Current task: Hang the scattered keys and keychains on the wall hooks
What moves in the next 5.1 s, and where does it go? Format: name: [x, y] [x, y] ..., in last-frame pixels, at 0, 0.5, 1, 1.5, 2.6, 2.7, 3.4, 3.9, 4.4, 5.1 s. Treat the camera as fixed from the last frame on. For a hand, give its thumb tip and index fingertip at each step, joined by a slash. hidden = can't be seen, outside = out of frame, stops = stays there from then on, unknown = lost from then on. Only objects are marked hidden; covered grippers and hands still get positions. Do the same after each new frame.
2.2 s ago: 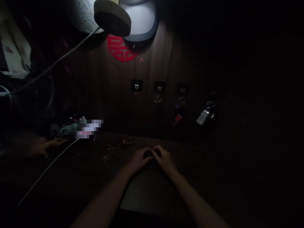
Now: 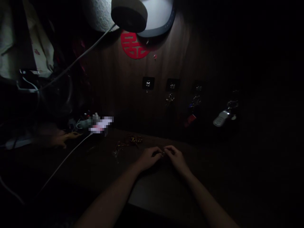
small silver key bunch: [162, 153] [160, 149] [160, 151] [167, 147] [169, 99] stops
left hand: [161, 155]/[164, 155] [158, 149]/[160, 152] [160, 150]/[160, 152] [158, 148]/[159, 150] [157, 150]/[159, 152] [157, 150]/[159, 152] [157, 150]/[159, 152] [157, 150]/[160, 152] [150, 148]/[152, 148] [142, 151]/[141, 147]
right hand: [165, 149]/[164, 149] [165, 148]/[163, 148] [164, 150]/[162, 152] [170, 144]/[169, 147] [172, 94]/[172, 95] [172, 94]/[172, 96] [169, 119]/[169, 123] [175, 147]/[175, 151] [174, 150]/[173, 154] [174, 150]/[173, 153]

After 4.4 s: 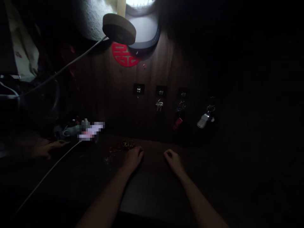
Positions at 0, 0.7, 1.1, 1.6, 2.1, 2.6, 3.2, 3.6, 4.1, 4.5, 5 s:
silver keys on a ring: [107, 160] [107, 160] [124, 161] [149, 162] [149, 160] [152, 156] [152, 157] [151, 157] [151, 154] [152, 155] [164, 146]
left hand: [142, 152]/[144, 152] [135, 156]/[133, 152] [153, 167]/[157, 163] [149, 162]/[149, 158] [146, 160]/[145, 159] [147, 160]/[150, 158] [149, 156]/[151, 153] [147, 157]/[149, 157] [147, 152]/[147, 153] [150, 155]/[150, 156] [143, 151]/[144, 151]
right hand: [164, 152]/[164, 156] [164, 152]/[163, 155] [164, 153]/[163, 156] [158, 156]/[155, 155] [152, 163]/[151, 159] [155, 157]/[155, 158] [154, 159]/[153, 158] [155, 158]/[151, 157] [153, 158]/[151, 155] [155, 156]/[152, 158] [165, 142]/[164, 146]

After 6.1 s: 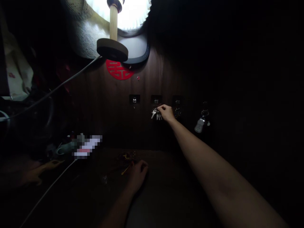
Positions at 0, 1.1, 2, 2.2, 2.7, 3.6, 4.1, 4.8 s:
colorful beaded keychain: [129, 156] [129, 156] [131, 157] [137, 159] [140, 159] [144, 162] [150, 160] [150, 162]
left hand: [146, 167]/[149, 168] [147, 169]/[149, 169] [139, 170]/[142, 165] [143, 175]/[150, 172] [153, 178]/[162, 173] [127, 167]/[129, 170] [141, 168]/[145, 160] [138, 161]/[141, 158]
right hand: [157, 107]/[158, 110] [163, 166]/[160, 166] [162, 168]/[158, 168] [161, 168]/[158, 168] [159, 167]/[153, 164] [156, 169]/[153, 171] [157, 166]/[154, 167] [157, 167]/[155, 168]

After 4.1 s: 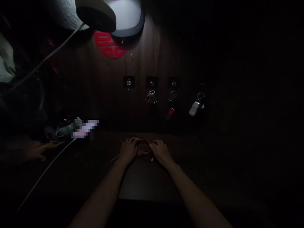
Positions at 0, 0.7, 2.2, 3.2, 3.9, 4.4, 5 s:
key with dark cord: hidden hidden [138, 137] [129, 99] stops
left hand: [136, 146]/[139, 140] [133, 140]/[136, 138] [137, 134]/[137, 133] [128, 96]/[130, 98] [127, 121]/[127, 119] [126, 137]/[128, 134] [130, 143]/[133, 140]

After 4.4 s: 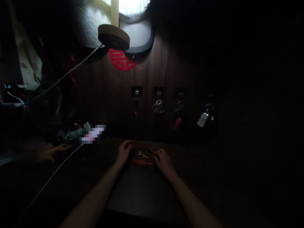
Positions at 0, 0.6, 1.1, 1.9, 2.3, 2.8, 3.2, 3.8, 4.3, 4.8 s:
colorful beaded keychain: [151, 149] [151, 149] [149, 152] [145, 156] [147, 156] [147, 155] [148, 153] [146, 155] [151, 154] [152, 150]
left hand: [132, 145]/[133, 142] [135, 152]/[138, 148] [135, 148]/[137, 148] [144, 152]/[146, 146] [148, 156]/[147, 147] [146, 154]/[146, 147] [147, 155]/[148, 150] [144, 153]/[146, 150] [143, 150]/[141, 151] [138, 148]/[137, 144]
right hand: [155, 156]/[153, 155] [155, 156]/[153, 156] [155, 156]/[153, 155] [149, 159]/[144, 155] [151, 156]/[147, 155] [152, 155]/[148, 155] [151, 157]/[150, 148] [148, 161]/[145, 155] [155, 152]/[152, 151] [156, 154]/[153, 149]

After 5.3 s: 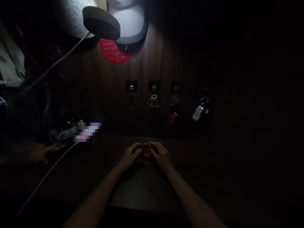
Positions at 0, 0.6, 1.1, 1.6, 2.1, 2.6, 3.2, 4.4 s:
colorful beaded keychain: [146, 146] [141, 125] [140, 104] [132, 101] stops
left hand: [142, 149]/[144, 147] [140, 116]/[140, 117] [136, 93]/[136, 92] [129, 92]/[128, 95] [129, 98]/[129, 97] [129, 120]/[129, 119] [128, 143]/[129, 142] [126, 149]/[127, 149]
right hand: [151, 149]/[148, 144] [151, 150]/[151, 137] [151, 151]/[149, 141] [151, 150]/[149, 143] [151, 150]/[148, 145] [151, 151]/[148, 147] stops

